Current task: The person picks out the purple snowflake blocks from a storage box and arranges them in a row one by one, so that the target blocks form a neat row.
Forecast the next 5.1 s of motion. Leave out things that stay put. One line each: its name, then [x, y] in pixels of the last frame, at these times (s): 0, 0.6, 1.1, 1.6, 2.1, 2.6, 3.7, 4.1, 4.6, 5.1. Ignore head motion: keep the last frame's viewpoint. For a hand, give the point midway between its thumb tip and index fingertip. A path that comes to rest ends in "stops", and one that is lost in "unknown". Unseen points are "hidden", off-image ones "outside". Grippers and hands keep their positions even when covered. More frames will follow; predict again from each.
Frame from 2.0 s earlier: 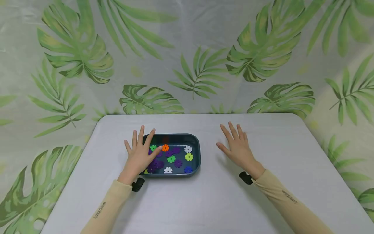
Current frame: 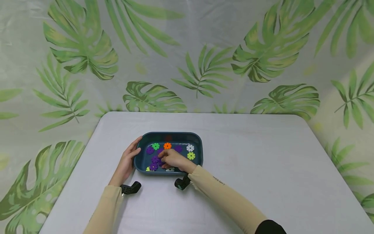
purple snowflake block: [161, 162] [162, 160] [180, 150] [212, 149] [212, 154] stops
purple snowflake block: [180, 162] [180, 162] [180, 162] [180, 162] [180, 162] [180, 162] [180, 162] [180, 161] [179, 160] [197, 146]
right hand: [163, 158] [166, 155] [184, 145] [217, 145] [217, 150] [203, 139] [180, 156] [181, 159] [179, 155] [200, 142]

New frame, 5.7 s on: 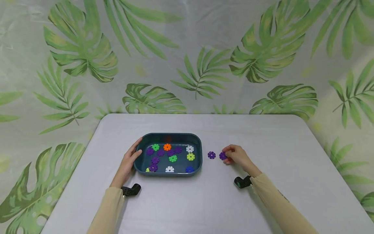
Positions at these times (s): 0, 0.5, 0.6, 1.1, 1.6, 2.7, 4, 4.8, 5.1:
purple snowflake block: [171, 153] [171, 153] [171, 153] [171, 153] [171, 153] [171, 152] [232, 155] [234, 157] [234, 157]
right hand: [226, 152] [221, 145] [215, 141] [182, 139] [173, 146] [173, 148] [235, 151] [217, 140] [192, 138]

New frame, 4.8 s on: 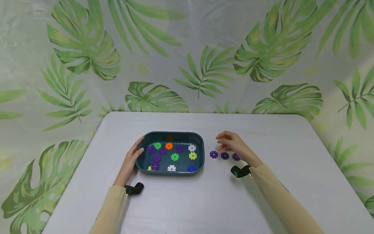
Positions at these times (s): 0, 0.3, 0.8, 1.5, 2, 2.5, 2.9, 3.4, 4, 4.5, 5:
purple snowflake block: [180, 149] [180, 149] [180, 149] [180, 149] [180, 149] [178, 150] [178, 152] [178, 152] [195, 141] [242, 151] [248, 158]
right hand: [220, 139] [195, 137] [180, 141] [180, 145] [180, 147] [180, 148] [179, 151] [180, 150] [198, 137] [243, 148] [250, 152]

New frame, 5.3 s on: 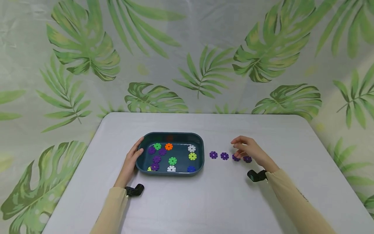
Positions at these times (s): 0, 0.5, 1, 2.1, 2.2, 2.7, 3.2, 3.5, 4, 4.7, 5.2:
purple snowflake block: [155, 167] [155, 167] [155, 167] [157, 164] [157, 162] [184, 150] [234, 147] [255, 157] [260, 159] stops
right hand: [234, 144] [184, 145] [158, 160] [159, 161] [160, 159] [187, 145] [237, 143] [258, 152] [262, 153] [209, 140] [167, 149]

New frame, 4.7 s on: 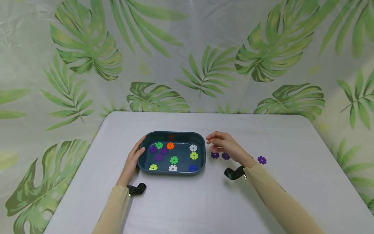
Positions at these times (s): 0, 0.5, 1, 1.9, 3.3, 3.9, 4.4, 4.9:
purple snowflake block: [159, 157] [159, 157] [159, 157] [162, 157] [268, 158] [273, 160] stops
right hand: [211, 139] [169, 149] [159, 153] [163, 154] [269, 153] [273, 151] [231, 138] [183, 139]

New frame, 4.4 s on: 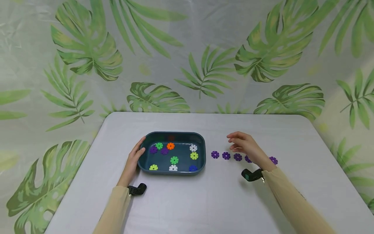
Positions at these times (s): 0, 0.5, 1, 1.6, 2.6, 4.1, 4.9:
purple snowflake block: [165, 151] [165, 151] [165, 151] [165, 151] [166, 148] [279, 158] hidden
right hand: [231, 138] [183, 139] [165, 144] [165, 146] [167, 146] [278, 154] [263, 143]

